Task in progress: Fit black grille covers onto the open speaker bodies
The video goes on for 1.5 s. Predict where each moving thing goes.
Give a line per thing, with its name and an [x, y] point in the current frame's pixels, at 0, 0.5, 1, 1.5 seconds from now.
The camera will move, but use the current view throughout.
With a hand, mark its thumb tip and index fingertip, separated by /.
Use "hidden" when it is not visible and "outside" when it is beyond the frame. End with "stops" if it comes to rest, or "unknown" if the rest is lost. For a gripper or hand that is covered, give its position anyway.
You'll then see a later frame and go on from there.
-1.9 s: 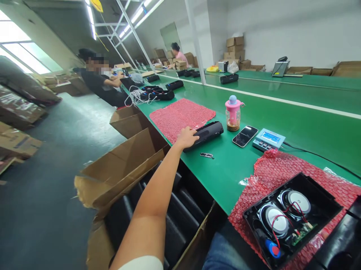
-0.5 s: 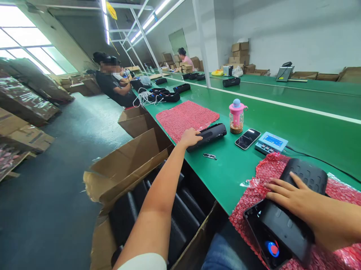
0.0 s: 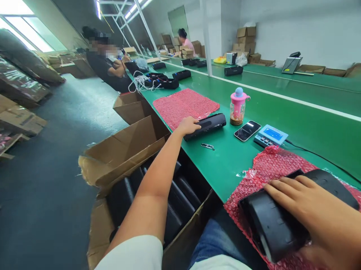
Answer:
black patterned grille cover: [296, 214] [291, 209] [290, 208] [288, 205]
right hand: [305, 236]/[263, 194] [294, 236]/[254, 192] [294, 235]/[256, 198] [290, 233]/[252, 195]

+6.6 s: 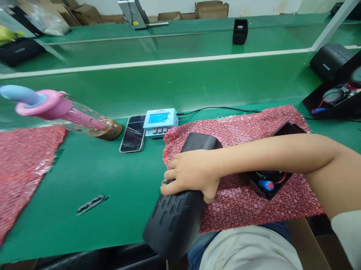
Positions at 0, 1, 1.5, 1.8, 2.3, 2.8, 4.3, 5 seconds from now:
black patterned grille cover: hidden [330, 172] outside [344, 175] [288, 164] [275, 162] [278, 161] [278, 161]
black speaker body with two drivers: [276, 169] [276, 169] [276, 169] [276, 169] [270, 188] [271, 184] [276, 184] [279, 184]
right hand: [202, 197]/[164, 193] [314, 204]/outside unknown

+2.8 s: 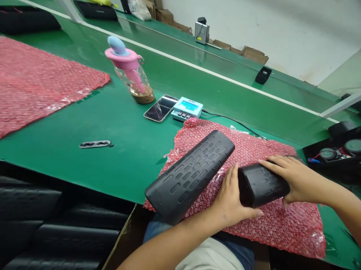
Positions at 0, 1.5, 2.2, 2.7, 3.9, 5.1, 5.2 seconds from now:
black patterned grille cover: [191, 175] [191, 175] [191, 175] [191, 175] [195, 179] [243, 183] [243, 183]
black patterned grille cover: [268, 181] [271, 180] [271, 180] [266, 179] [263, 182] [266, 162] [266, 163]
black speaker body with two drivers: [262, 191] [268, 189] [270, 189] [270, 186] [273, 188] [273, 172] [272, 173]
left hand: [263, 218]/[237, 164] [258, 211]/[237, 165] [256, 211]/[241, 166] [252, 205]/[240, 165] [227, 165]/[230, 145] [270, 173]/[268, 144] [270, 172]/[268, 144]
right hand: [284, 191]/[259, 162] [279, 190]/[259, 163] [290, 184]/[281, 154] [277, 159]/[270, 158] [271, 159]/[269, 162] [282, 167]/[288, 142] [282, 167]/[285, 143]

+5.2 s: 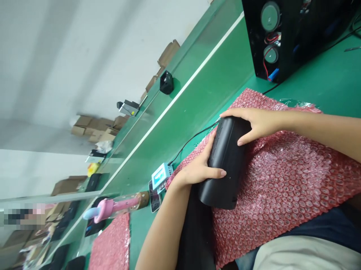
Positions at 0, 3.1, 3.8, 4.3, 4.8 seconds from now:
black patterned grille cover: [221, 160] hidden hidden [206, 161] [195, 151]
black speaker body with two drivers: [231, 167] hidden hidden [210, 157] [200, 147]

